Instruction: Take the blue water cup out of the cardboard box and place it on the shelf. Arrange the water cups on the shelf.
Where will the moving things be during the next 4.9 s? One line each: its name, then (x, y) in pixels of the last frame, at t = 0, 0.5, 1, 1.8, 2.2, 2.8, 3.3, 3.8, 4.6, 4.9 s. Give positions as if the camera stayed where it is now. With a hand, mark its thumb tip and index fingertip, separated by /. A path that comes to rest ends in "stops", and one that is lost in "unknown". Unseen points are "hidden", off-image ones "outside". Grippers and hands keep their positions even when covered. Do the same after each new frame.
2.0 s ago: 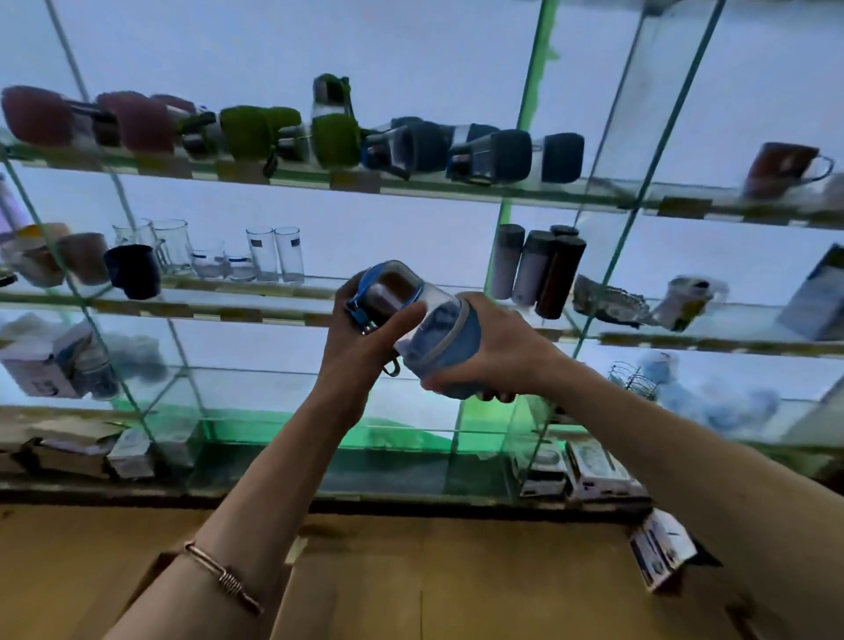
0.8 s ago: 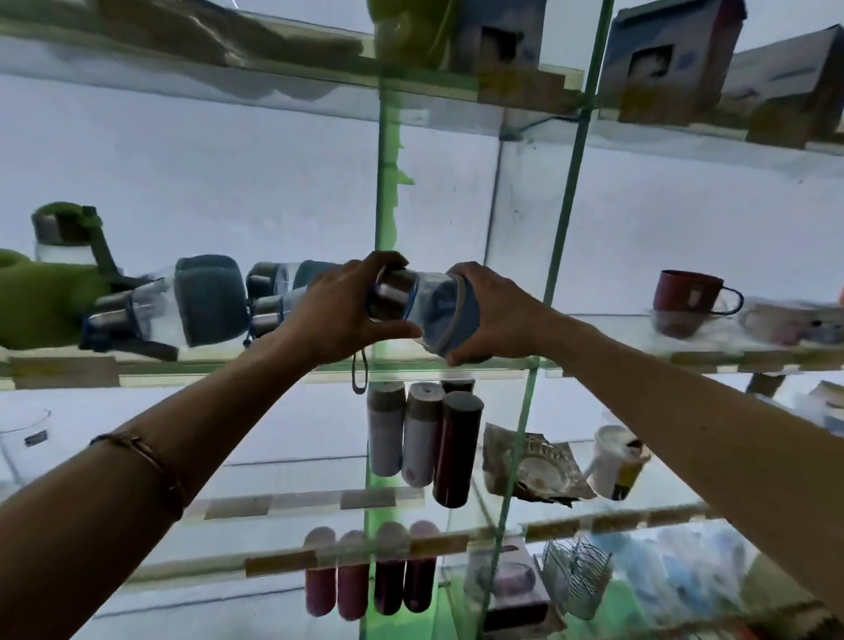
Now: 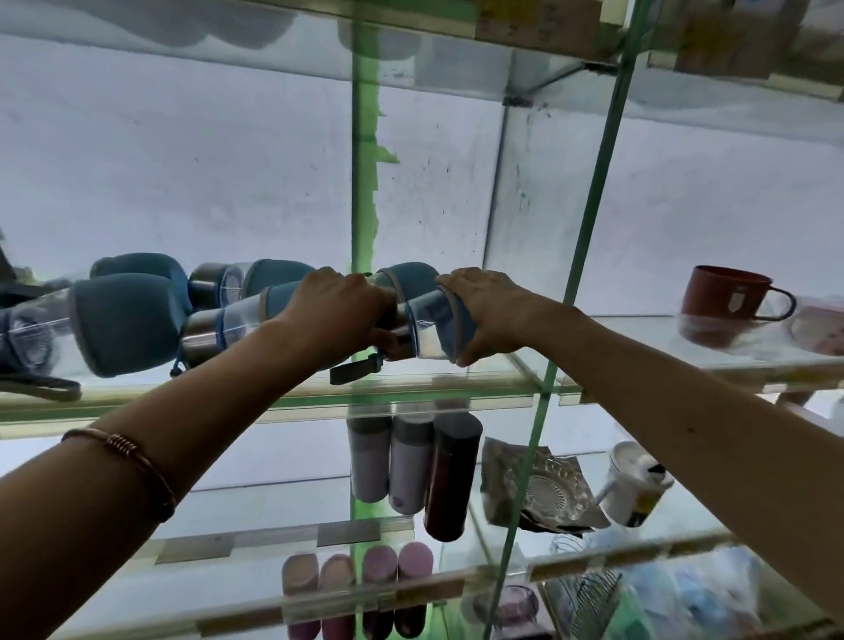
left hand: (406, 328)/(395, 298) (368, 331)/(381, 318) (325, 407)/(345, 369) unknown
right hand: (452, 361)/(436, 270) (450, 357)/(460, 279) (384, 396)/(411, 312) unknown

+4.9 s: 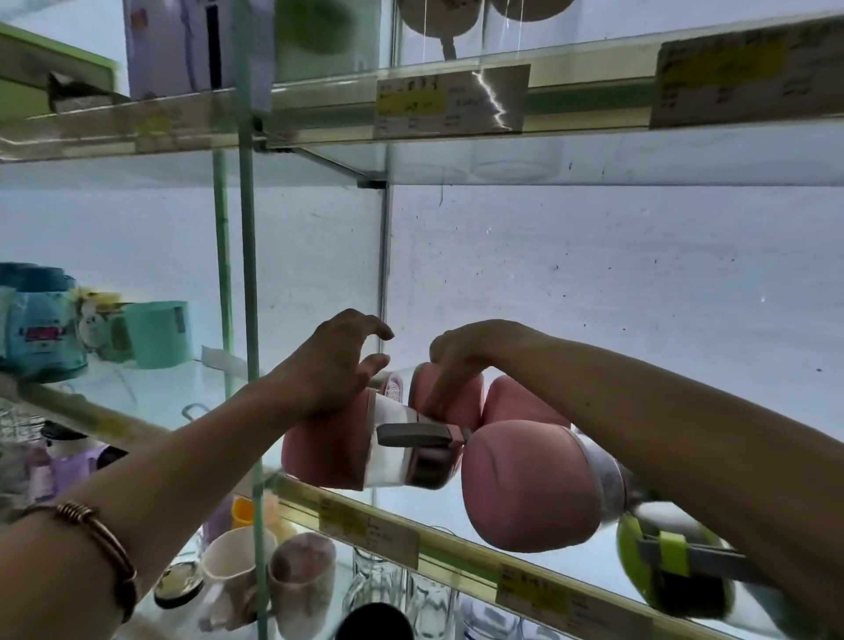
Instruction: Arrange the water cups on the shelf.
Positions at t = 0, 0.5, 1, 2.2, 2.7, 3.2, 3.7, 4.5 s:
glass water cup with pink sleeve: (430, 392) (428, 387) (437, 323) (455, 296) (442, 325) (421, 363) (424, 368) (429, 411)
left hand: (387, 350)/(392, 329) (390, 348)/(397, 328) (401, 304)/(384, 266) (465, 226)/(468, 210) (450, 312)/(471, 251) (418, 357)/(438, 304) (427, 362)/(438, 299) (382, 465)/(412, 377)
right hand: (422, 411)/(439, 378) (417, 414)/(435, 371) (449, 354)/(466, 322) (442, 338)/(449, 308) (437, 353)/(441, 340) (413, 393)/(443, 367) (425, 391)/(457, 361) (414, 417)/(431, 358)

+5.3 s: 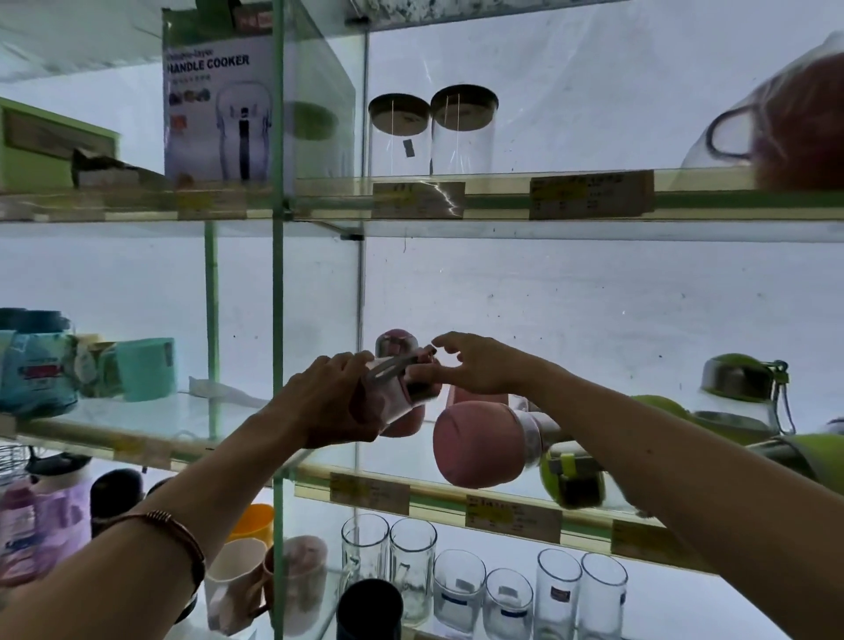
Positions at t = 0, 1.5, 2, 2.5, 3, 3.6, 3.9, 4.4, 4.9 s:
glass water cup with pink sleeve: (485, 396) (485, 396) (485, 396) (485, 396) (485, 396) (485, 396) (502, 396) (496, 390) (495, 388)
left hand: (385, 424)/(379, 355) (388, 452)/(359, 383) (387, 456)/(364, 389) (381, 401)/(348, 329) (497, 365)/(494, 324) (520, 386)/(504, 357) (499, 395)/(489, 378) (499, 392)/(471, 372) (503, 386)/(484, 378)
right hand: (410, 367)/(429, 338) (357, 379)/(365, 348) (358, 385)/(372, 352) (427, 349)/(444, 319) (532, 348)/(542, 324) (529, 359)/(573, 384) (521, 374)/(561, 398) (539, 373)/(539, 379) (528, 376)/(525, 378)

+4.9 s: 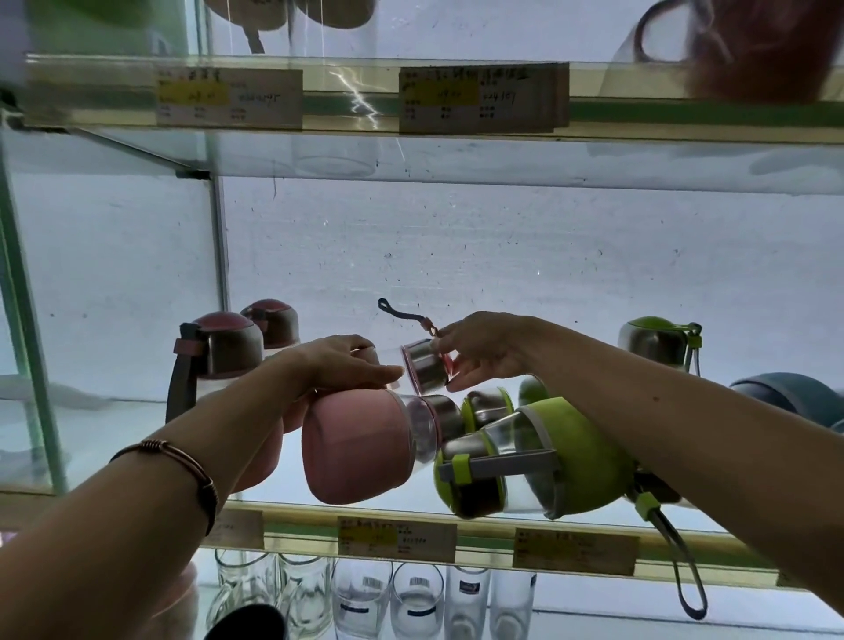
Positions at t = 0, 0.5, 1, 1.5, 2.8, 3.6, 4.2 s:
glass water cup with pink sleeve: (390, 369) (399, 320) (404, 307) (406, 323) (396, 362) stops
glass water cup with pink sleeve: (376, 441) (376, 441) (376, 441) (376, 441) (376, 441) (378, 434) (371, 374)
left hand: (401, 366)/(381, 356) (405, 333)/(377, 297) (409, 340)/(389, 271) (417, 356)/(402, 317) (377, 373)/(363, 351) (394, 470)/(376, 383) (377, 413)/(346, 337)
right hand: (431, 351)/(430, 353) (394, 270)/(419, 263) (400, 256)/(392, 229) (379, 268)/(404, 280) (371, 348)/(400, 317) (412, 387)/(440, 357) (399, 303)/(415, 341)

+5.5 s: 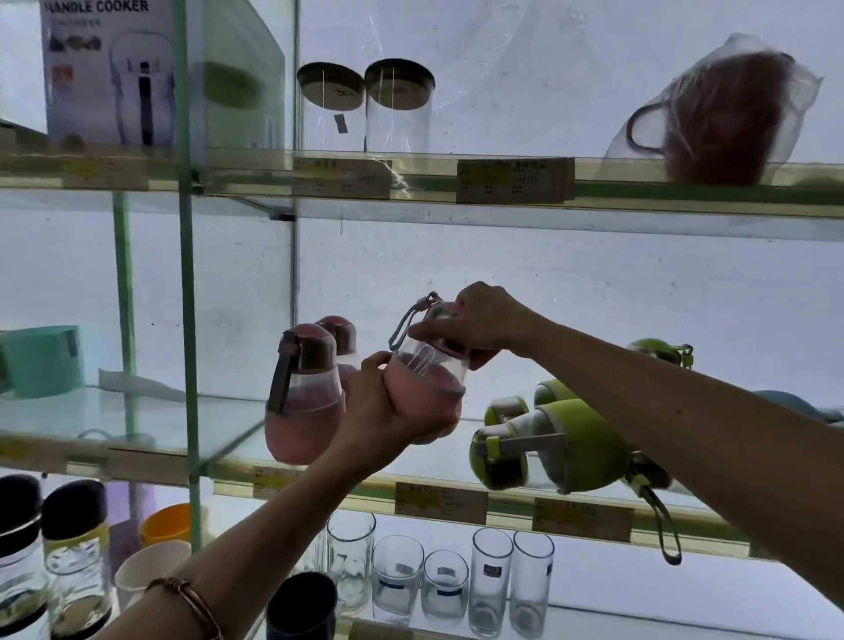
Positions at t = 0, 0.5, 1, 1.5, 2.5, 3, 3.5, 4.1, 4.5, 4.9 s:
glass water cup with pink sleeve: (430, 372) (431, 379) (429, 401) (430, 406) (442, 399) stops
glass water cup with green sleeve: (534, 402) (534, 402) (534, 402) (534, 402) (534, 402) (534, 402) (534, 402) (534, 402) (533, 404) (543, 378)
left hand: (460, 422)/(411, 359) (441, 425)/(434, 388) (429, 456)/(415, 390) (433, 463)/(411, 394) (462, 437)/(443, 385) (652, 455)/(604, 402) (615, 416)/(576, 375) (569, 348)/(549, 334) (537, 360)/(529, 353) (531, 349)/(517, 334)
right hand: (408, 328)/(447, 336) (437, 353)/(418, 325) (401, 364)/(419, 352) (406, 370)/(412, 347) (506, 357)/(517, 315) (708, 378)/(652, 338) (669, 370)/(631, 344) (611, 391)/(569, 348) (584, 422)/(539, 382) (590, 397)/(549, 348)

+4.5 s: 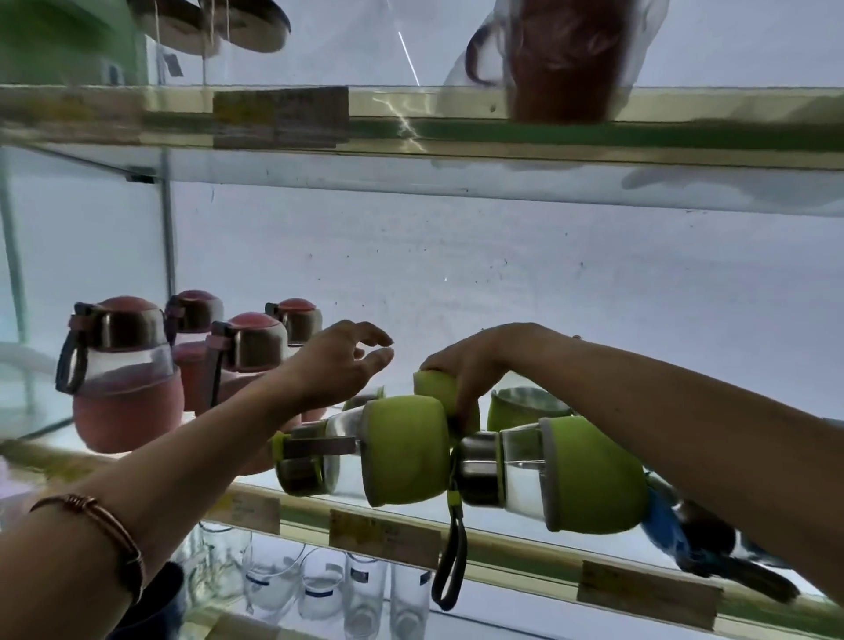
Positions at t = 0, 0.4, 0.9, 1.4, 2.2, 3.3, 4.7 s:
glass water cup with green sleeve: (422, 396) (431, 367) (434, 299) (430, 296) (423, 305) (402, 365) (406, 364)
left hand: (392, 347)/(395, 338) (385, 335)/(384, 317) (407, 272)/(408, 284) (437, 254)/(400, 232) (427, 273)/(443, 218) (398, 361)/(420, 315) (366, 391)/(374, 349)
right hand: (450, 420)/(421, 373) (454, 393)/(431, 334) (449, 335)/(458, 266) (403, 339)/(458, 280) (410, 338)/(419, 310) (420, 386)/(453, 373) (408, 387)/(427, 330)

